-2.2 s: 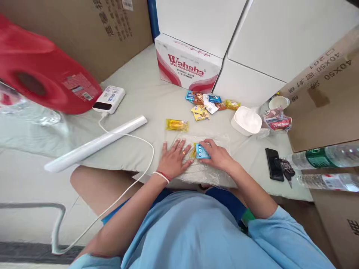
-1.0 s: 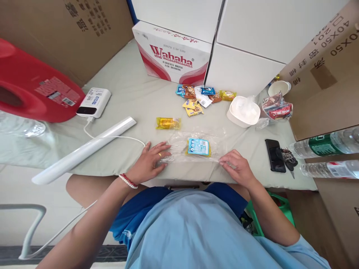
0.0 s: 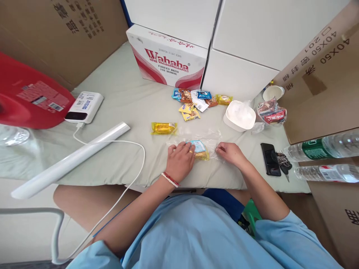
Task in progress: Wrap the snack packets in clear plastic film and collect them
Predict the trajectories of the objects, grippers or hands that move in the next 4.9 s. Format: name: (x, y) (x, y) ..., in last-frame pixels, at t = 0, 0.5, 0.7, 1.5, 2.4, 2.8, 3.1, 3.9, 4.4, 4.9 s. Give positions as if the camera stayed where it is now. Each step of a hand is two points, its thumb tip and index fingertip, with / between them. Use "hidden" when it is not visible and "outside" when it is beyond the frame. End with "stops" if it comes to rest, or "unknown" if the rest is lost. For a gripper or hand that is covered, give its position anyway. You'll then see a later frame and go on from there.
blue and yellow snack packet stack: (198, 149) (197, 150) (196, 149) (191, 155) (189, 157) (190, 157) (189, 157) (196, 155) (199, 155) (200, 155)
clear plastic film sheet: (202, 145) (202, 146) (201, 148) (187, 150) (187, 157) (192, 158) (192, 158) (204, 158) (210, 162) (210, 162)
left hand: (194, 153)/(197, 148) (194, 156)/(199, 153) (192, 154)/(196, 154) (190, 147)/(170, 128) (165, 151)/(161, 136) (171, 163)/(178, 162) (174, 157)/(167, 151) (192, 163)/(196, 154) (195, 164)/(197, 152) (198, 156)/(198, 158)
right hand: (217, 149)/(218, 152) (196, 132)/(192, 123) (194, 131)/(194, 132) (199, 161)/(197, 165) (199, 168)/(184, 161) (195, 171)/(184, 163) (192, 171)/(186, 165) (210, 150)/(204, 148) (223, 163)/(220, 164) (218, 163)/(221, 164)

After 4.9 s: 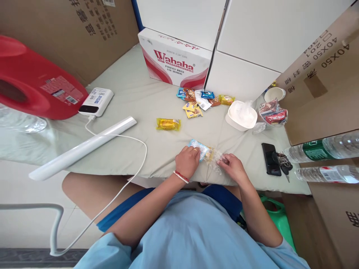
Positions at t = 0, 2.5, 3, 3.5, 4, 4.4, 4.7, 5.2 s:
blue and yellow snack packet stack: (201, 152) hidden hidden (282, 108) (280, 93) (278, 86) (279, 83) hidden
film-wrapped red snack bundle: (273, 114) (273, 114) (269, 110) (269, 108) (268, 95) (268, 89) (267, 88) (270, 85)
paper cup: (274, 96) (274, 96) (274, 96) (274, 96) (278, 92) (281, 90) stops
left hand: (199, 152)/(199, 154) (182, 165)/(187, 161) stops

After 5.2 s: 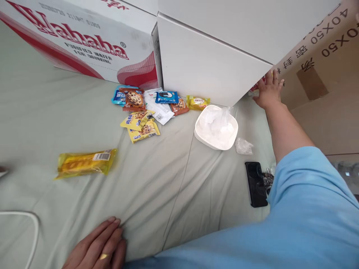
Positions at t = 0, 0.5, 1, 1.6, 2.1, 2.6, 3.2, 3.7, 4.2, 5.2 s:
clear plastic film sheet: (243, 146) (241, 156) outside outside outside outside outside outside outside (138, 223)
left hand: (121, 229)/(126, 228) (120, 238)/(126, 235) (120, 250)/(120, 216) (110, 257)/(111, 231) outside/(116, 260) outside outside/(104, 253) outside/(136, 265) outside (62, 199)/(68, 191)
right hand: (251, 96)/(259, 81) (246, 156)/(243, 153) (129, 247)/(139, 230) (135, 239)/(142, 226) (148, 260)/(155, 254) (176, 244)/(181, 234) outside/(180, 251) outside (184, 241)/(190, 229) (199, 224)/(204, 216)

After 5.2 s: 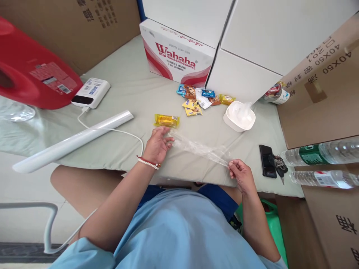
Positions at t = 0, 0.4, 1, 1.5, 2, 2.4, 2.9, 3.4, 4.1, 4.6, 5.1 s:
white plastic container: (240, 117) (240, 117) (240, 117) (240, 117) (240, 117) (244, 124) stops
yellow cake packet: (227, 99) (227, 99) (227, 99) (227, 99) (227, 99) (227, 99) (222, 99) (209, 125) (194, 146) (206, 141) (196, 145)
left hand: (167, 127)/(164, 127) (184, 154)/(195, 143) (173, 192)/(181, 185) (188, 150)/(189, 140) (184, 152)/(183, 140) (184, 153)/(184, 141) (184, 153)/(183, 141) (185, 154)/(183, 140) (183, 152)/(182, 140) (185, 154)/(181, 139) (179, 156)/(177, 140)
right hand: (228, 163)/(229, 165) (224, 159)/(229, 143) (214, 134)/(215, 138) (223, 137)/(223, 139) (233, 133)/(236, 125) (247, 137)/(247, 132) (228, 104)/(226, 98) (213, 127)/(209, 125) (199, 152)/(195, 140) (210, 148)/(206, 136) (203, 154)/(200, 141)

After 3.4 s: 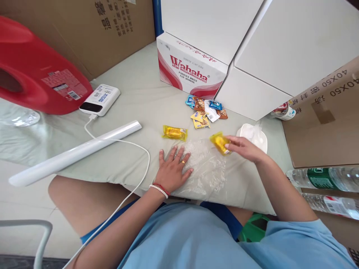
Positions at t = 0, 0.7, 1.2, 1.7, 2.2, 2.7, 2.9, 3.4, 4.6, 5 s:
yellow cake packet: (221, 143) (203, 161) (217, 160) (206, 162) (205, 166) stops
light blue snack packet: hidden hidden hidden hidden hidden hidden (215, 107) (219, 158) (205, 160) (205, 162)
right hand: (224, 145)/(218, 140) (206, 167)/(202, 154) (218, 164)/(215, 151) (210, 169)/(207, 155) (194, 111)/(193, 105) (195, 101)/(195, 102) (222, 104)/(217, 108) (229, 151)/(226, 157) (203, 167)/(202, 152) (207, 168)/(201, 154)

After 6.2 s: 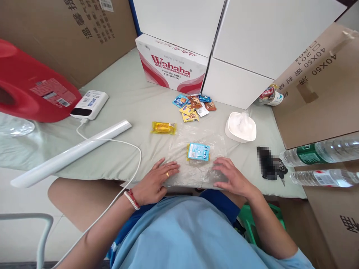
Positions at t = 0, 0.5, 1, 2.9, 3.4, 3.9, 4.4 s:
clear plastic film sheet: (197, 158) (199, 150) (198, 148) (191, 151) (208, 149) (209, 153) (194, 149)
left hand: (164, 186)/(182, 172) (171, 158)/(170, 160) (168, 137)/(167, 134) unknown
right hand: (214, 183)/(211, 168) (226, 165)/(223, 166) (221, 147)/(218, 149) (199, 159)/(192, 159) (200, 161)/(195, 161) (215, 153)/(217, 152) (198, 146)/(197, 150)

